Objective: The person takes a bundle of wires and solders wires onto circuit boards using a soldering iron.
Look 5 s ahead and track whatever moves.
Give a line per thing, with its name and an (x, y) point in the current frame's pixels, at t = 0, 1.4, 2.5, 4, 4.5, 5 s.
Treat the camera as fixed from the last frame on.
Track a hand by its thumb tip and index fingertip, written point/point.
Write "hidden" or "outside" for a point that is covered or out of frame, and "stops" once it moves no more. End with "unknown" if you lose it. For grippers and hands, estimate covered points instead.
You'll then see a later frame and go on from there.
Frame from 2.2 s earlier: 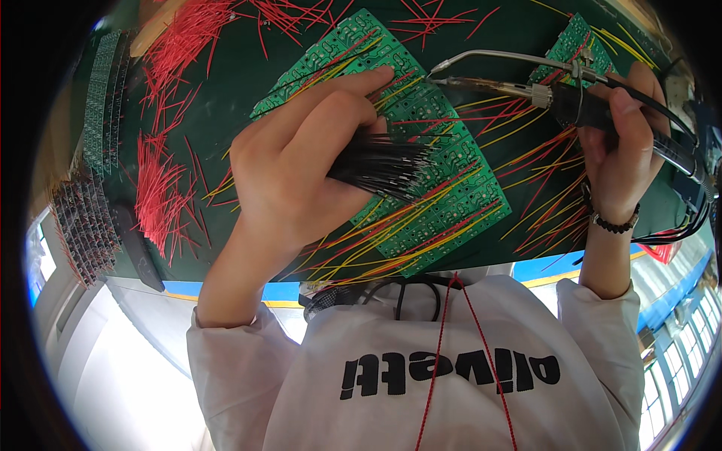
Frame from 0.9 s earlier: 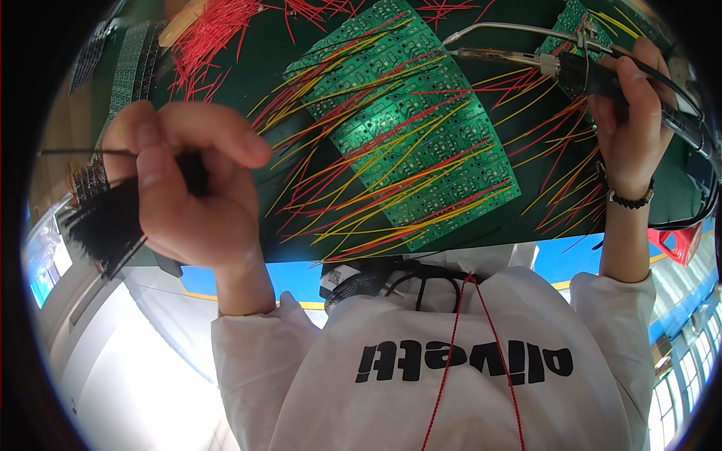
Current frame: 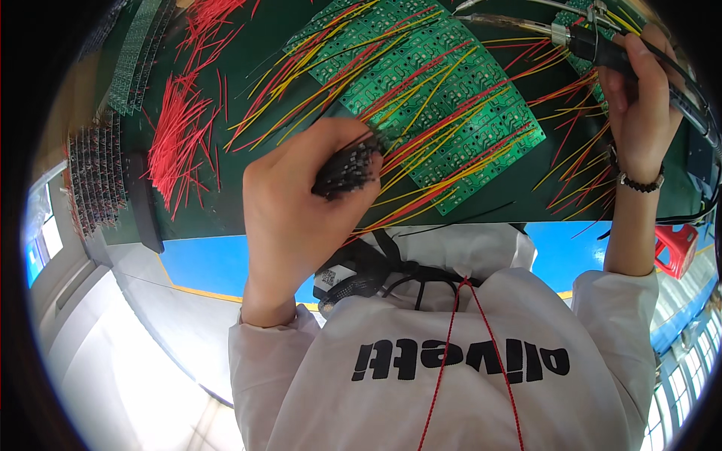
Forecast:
bundle of black wires: (347, 169) (292, 34) (289, 117) (365, 140) (341, 163) (340, 168)
soldering iron with solder feed tube: (589, 45) (597, 41) (585, 41) (607, 56) (576, 85) (571, 94)
green circuit board panel with red and yellow wires: (426, 92) (373, 69) (403, 85) (433, 75) (431, 87) (417, 77)
left hand: (366, 161)/(358, 142) (294, 20)/outside (300, 119)/(305, 84) (373, 134)/(369, 119) (362, 150)/(359, 128) (355, 133)/(342, 122)
right hand: (629, 43)/(616, 46) (648, 51)/(637, 51) (630, 45)/(627, 52) (617, 34)/(634, 62) (634, 78)/(624, 42) (622, 71)/(618, 55)

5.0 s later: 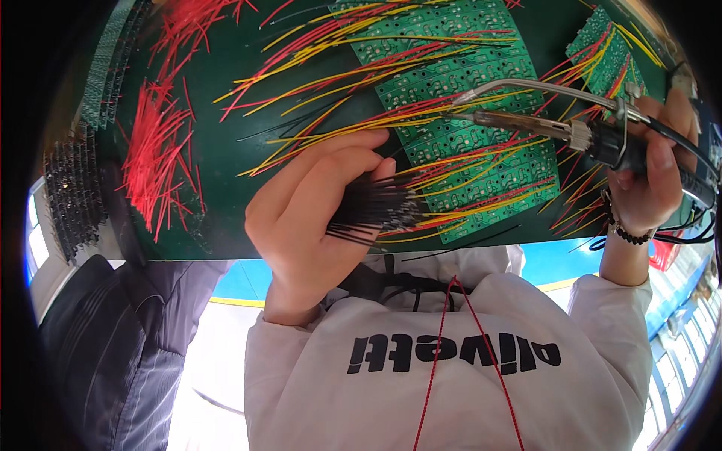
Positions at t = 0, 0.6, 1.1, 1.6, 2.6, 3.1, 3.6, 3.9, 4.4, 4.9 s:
bundle of black wires: (370, 209) (367, 212) (360, 209) (371, 212) (309, 199) (160, 308) (331, 199) (381, 214) (384, 193) (397, 194)
soldering iron with solder feed tube: (607, 144) (593, 139) (570, 134) (581, 145) (632, 118) (595, 116) (603, 138) (604, 141) (607, 141) (587, 141)
left hand: (383, 165)/(373, 155) (369, 161)/(358, 155) (366, 159)/(351, 153) (375, 161)/(360, 155) (326, 163)/(324, 156) (142, 296)/(156, 258) (377, 141)/(375, 123) (417, 145)/(415, 132) (402, 141)/(404, 131) (406, 138)/(410, 133)
right hand: (662, 143)/(658, 118) (630, 130)/(632, 114) (620, 124)/(621, 109) (636, 135)/(635, 126) (677, 113)/(655, 91) (655, 118)/(639, 87) (659, 151)/(653, 109) (649, 137)/(641, 92) (652, 116)/(661, 127) (635, 147)/(634, 129)

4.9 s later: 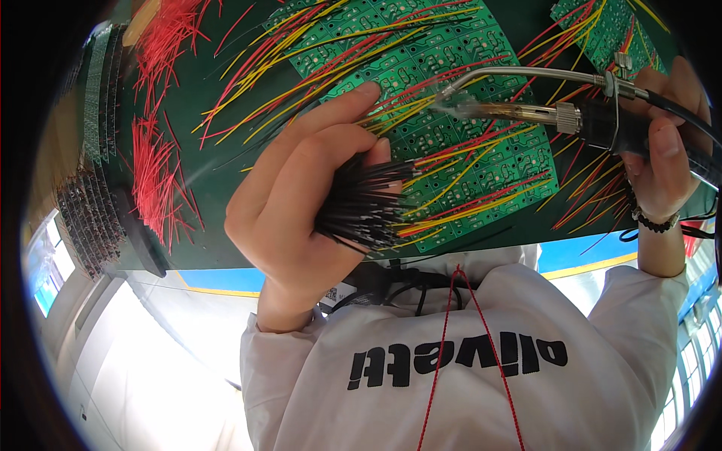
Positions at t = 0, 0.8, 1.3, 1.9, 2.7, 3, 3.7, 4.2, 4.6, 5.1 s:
bundle of black wires: (359, 206) (358, 206) (354, 209) (350, 196) (176, 282) (225, 241) (384, 195) (390, 196) (393, 198) (388, 194)
soldering iron with solder feed tube: (599, 124) (591, 123) (585, 123) (629, 118) (609, 102) (609, 108) (622, 107) (613, 124) (612, 124) (603, 120)
left hand: (368, 142)/(364, 137) (365, 147)/(362, 143) (362, 150)/(359, 146) (357, 144)/(356, 136) (182, 262)/(199, 205) (287, 187)/(256, 181) (406, 124)/(410, 113) stops
right hand: (659, 131)/(656, 107) (660, 128)/(653, 76) (656, 128)/(645, 73) (695, 129)/(682, 104) (672, 107)/(656, 80) (659, 111)/(647, 77) (663, 124)/(665, 105) (671, 134)/(657, 113) (662, 131)/(664, 99) (657, 117)/(681, 112)

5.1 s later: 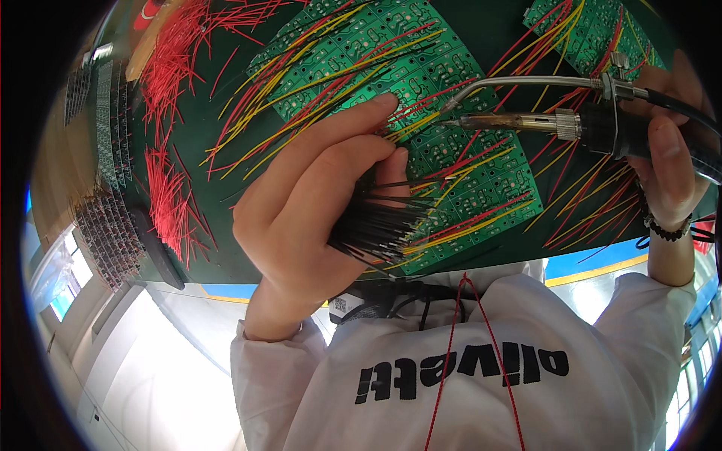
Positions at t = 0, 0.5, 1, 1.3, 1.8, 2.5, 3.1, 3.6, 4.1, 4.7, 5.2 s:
bundle of black wires: (372, 222) (373, 220) (369, 220) (305, 210) (126, 303) (386, 193) (406, 205) (406, 203) (404, 199) (402, 194) (405, 202)
soldering iron with solder feed tube: (599, 129) (600, 131) (608, 123) (604, 104) (633, 78) (658, 106) (630, 130) stops
green circuit board panel with red and yellow wires: (403, 131) (403, 131) (403, 131) (403, 131) (403, 131) (413, 117) (415, 123) stops
left hand: (389, 149)/(388, 141) (387, 149)/(385, 144) (387, 149)/(382, 143) (340, 128)/(352, 124) (125, 266)/(142, 216) (399, 129)/(401, 126) (406, 137)/(405, 131) (404, 140)/(406, 132) unknown
right hand: (656, 122)/(686, 111) (641, 139)/(668, 97) (685, 142)/(680, 80) (670, 101)/(655, 46) unknown

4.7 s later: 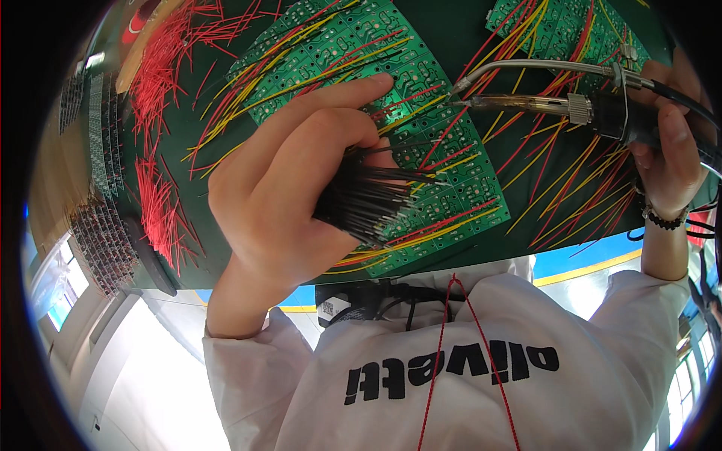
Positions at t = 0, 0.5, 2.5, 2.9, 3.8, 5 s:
bundle of black wires: (361, 198) (365, 205) (360, 202) (288, 230) (148, 297) (290, 295)
soldering iron with solder feed tube: (608, 114) (610, 115) (613, 116) (621, 114) (650, 61) (626, 180)

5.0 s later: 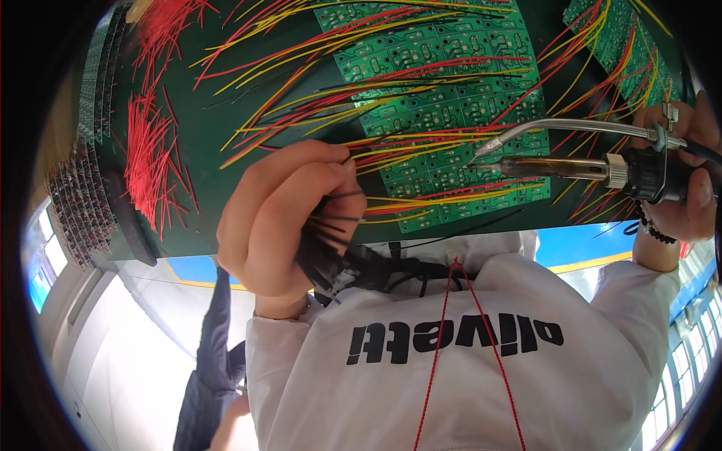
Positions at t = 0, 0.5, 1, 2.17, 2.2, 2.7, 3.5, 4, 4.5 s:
bundle of black wires: (325, 254) (326, 185) (312, 209) (168, 285) (173, 292) (396, 268) (369, 266) (363, 269) (395, 262)
soldering iron with solder feed tube: (645, 174) (639, 155) (709, 326) (624, 126) (626, 126) (637, 140) (648, 136) (628, 173) hidden
left hand: (337, 158)/(331, 157) (323, 104)/(324, 85) (305, 183)/(289, 173) (154, 244)/(155, 173) (170, 245)/(170, 176) (411, 196)/(408, 178) (379, 188)/(374, 181) (371, 187)/(361, 173) (395, 172)/(380, 173)
right hand: (654, 154)/(663, 122) (685, 155)/(657, 96) unknown

